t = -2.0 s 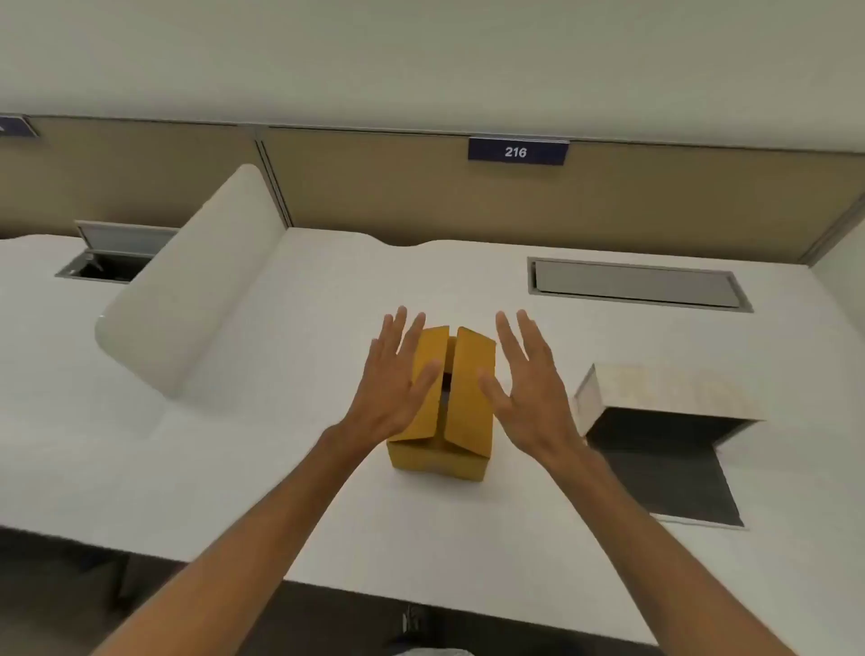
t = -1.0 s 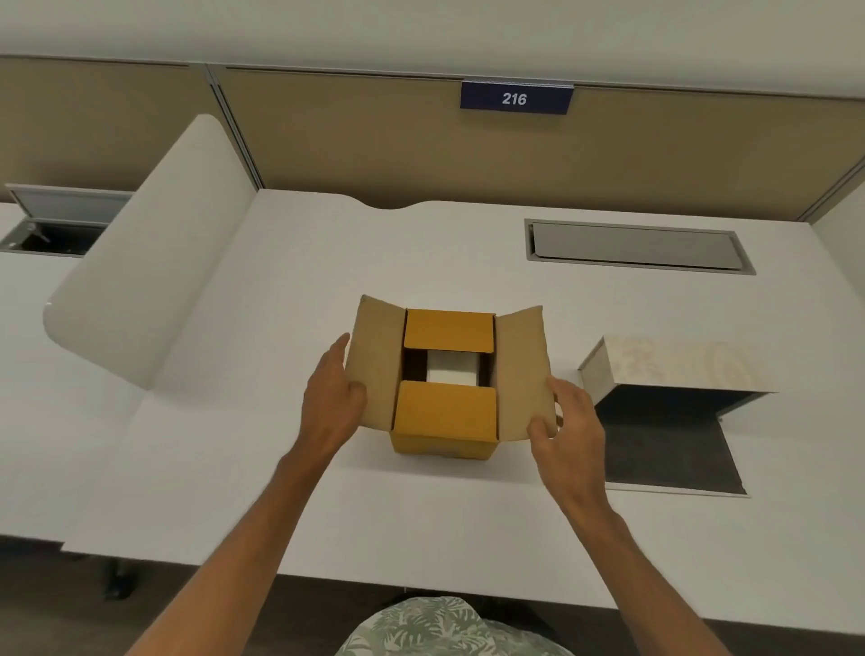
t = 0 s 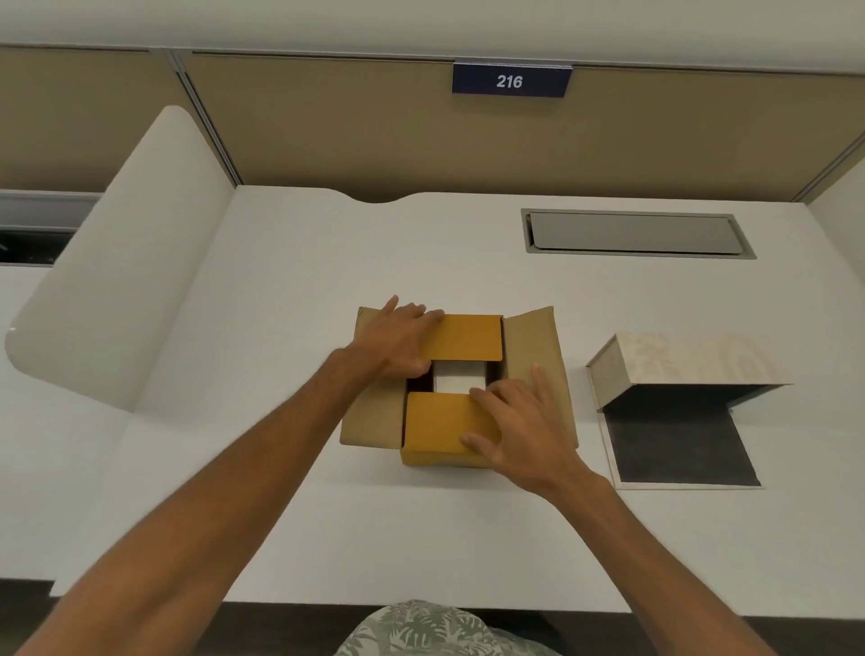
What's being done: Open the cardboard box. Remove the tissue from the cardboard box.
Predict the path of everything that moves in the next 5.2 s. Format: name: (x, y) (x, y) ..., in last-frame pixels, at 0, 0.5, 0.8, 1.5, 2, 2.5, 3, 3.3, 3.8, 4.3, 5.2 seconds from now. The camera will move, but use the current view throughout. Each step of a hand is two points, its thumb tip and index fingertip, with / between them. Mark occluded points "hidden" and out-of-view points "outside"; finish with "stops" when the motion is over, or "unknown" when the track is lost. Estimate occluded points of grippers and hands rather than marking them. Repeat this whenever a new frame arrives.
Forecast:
stack of white tissues: (459, 377) (459, 377) (459, 377) (459, 377) (457, 383) (454, 384) (445, 385) (444, 387) (445, 384) (450, 387) (467, 376)
left hand: (430, 362)/(439, 309) (430, 286)/(419, 256) (435, 300)/(438, 286) (429, 375)/(415, 322) (432, 398)/(406, 349) (417, 393)/(405, 350) (406, 391)/(400, 351) (406, 392)/(401, 351) (404, 392)/(399, 352) (421, 406)/(406, 354) (423, 400)/(408, 347)
right hand: (463, 436)/(477, 391) (486, 469)/(482, 467) (481, 506)/(482, 451) (469, 418)/(487, 381) (438, 403)/(487, 375) (433, 402)/(479, 381) (428, 401)/(474, 385) (440, 390)/(477, 377) (440, 382)/(480, 370) (443, 384)/(480, 368) (460, 362)/(498, 349)

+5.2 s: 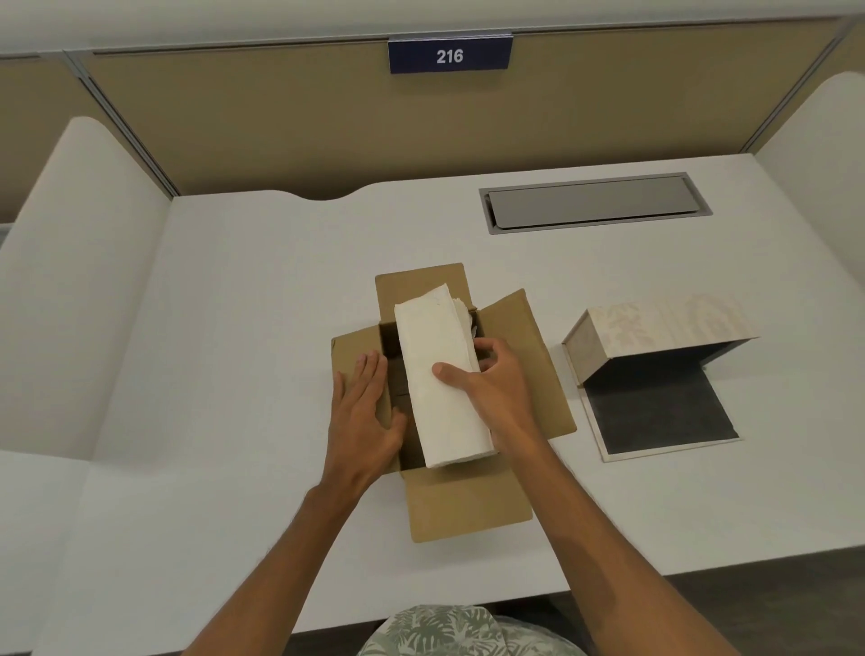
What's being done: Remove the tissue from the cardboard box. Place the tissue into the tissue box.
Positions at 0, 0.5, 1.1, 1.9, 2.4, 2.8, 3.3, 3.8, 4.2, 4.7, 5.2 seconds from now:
yellow-brown cardboard box: (441, 392) (418, 396) stops
stack of white tissues: (442, 377) (467, 372) (609, 390) (717, 478) (704, 481) (697, 484) (718, 479) (724, 480) (720, 479) (714, 482) (706, 481)
left hand: (402, 404)/(378, 352) (392, 389)/(371, 348) (572, 352)/(599, 336) (686, 511)/(631, 431) (671, 515)/(640, 460) (666, 518)/(641, 460) (733, 502)/(709, 448) (737, 500)/(710, 445) (741, 500)/(707, 455) stops
right hand: (434, 363)/(471, 342) (464, 356)/(492, 330) (600, 402)/(621, 322) (711, 507)/(686, 459) (713, 511)/(688, 444) (721, 506)/(699, 454) (841, 473)/(826, 432) (797, 500)/(783, 451) (788, 505)/(780, 452) (766, 516)/(768, 454) (755, 504)/(760, 447)

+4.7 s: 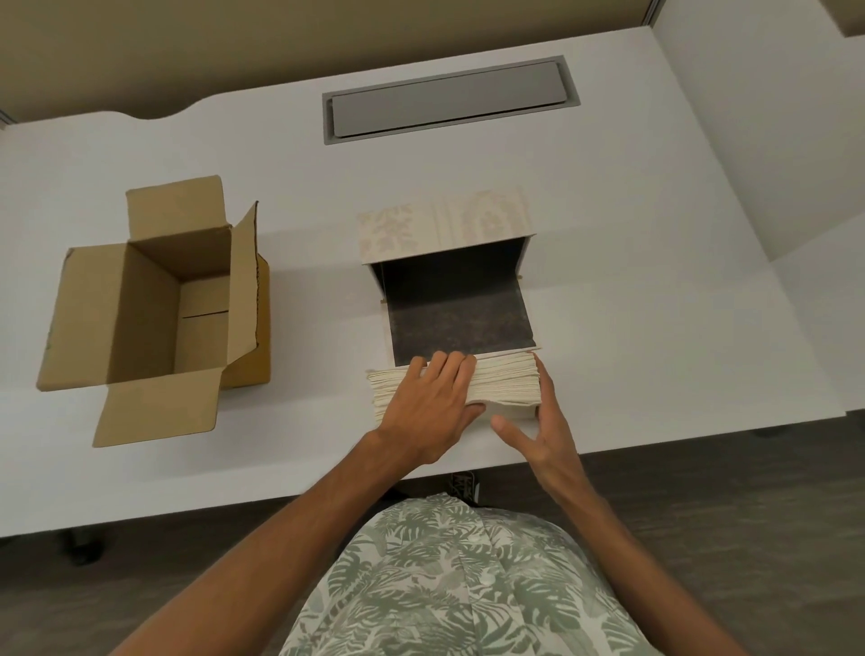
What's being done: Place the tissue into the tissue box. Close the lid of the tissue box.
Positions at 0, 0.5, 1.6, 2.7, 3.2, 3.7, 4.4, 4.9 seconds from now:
stack of white tissues: (456, 385) (456, 385) (468, 333) (459, 311) (459, 313) (456, 308) (457, 309) (459, 322)
left hand: (484, 400)/(470, 361) (484, 400)/(472, 364) (403, 328)/(395, 320) (398, 306)/(387, 309) (399, 306)/(384, 309) (490, 361)/(478, 312) (497, 369)/(483, 319) (498, 378)/(472, 323)
right hand: (490, 415)/(525, 357) (512, 407)/(523, 351) (529, 315)/(532, 305) (513, 290)/(521, 287) (511, 289)/(518, 289) (509, 289)/(519, 290) (482, 228)/(476, 186) (492, 282)/(488, 231)

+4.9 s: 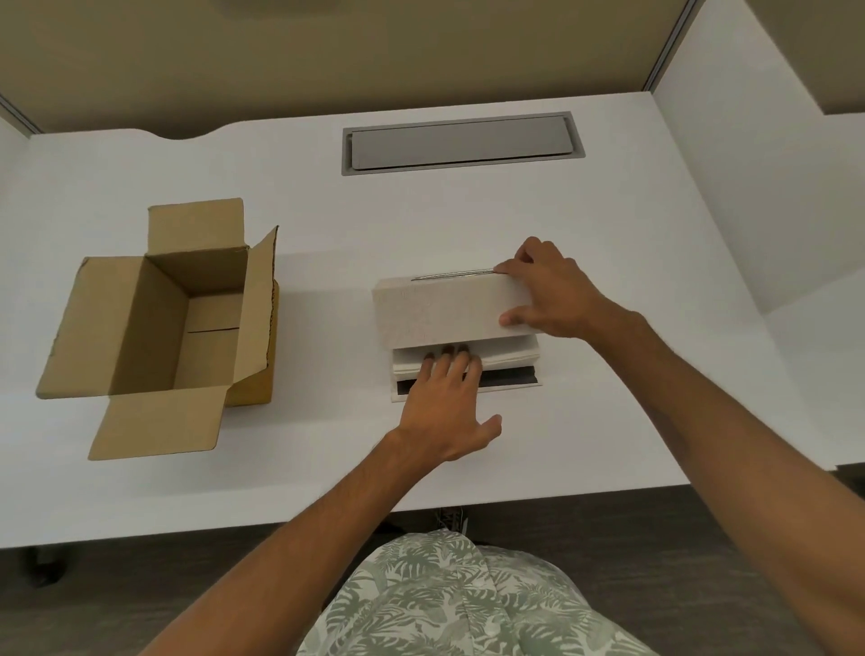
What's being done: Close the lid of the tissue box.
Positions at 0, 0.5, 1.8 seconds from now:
cream patterned tissue box with hinged lid: (457, 311) (456, 325) (466, 342)
left hand: (501, 413)/(477, 356) (473, 417)/(471, 382) (414, 366)/(398, 349)
right hand: (500, 318)/(497, 269) (505, 339)/(503, 277) (522, 355)/(553, 321)

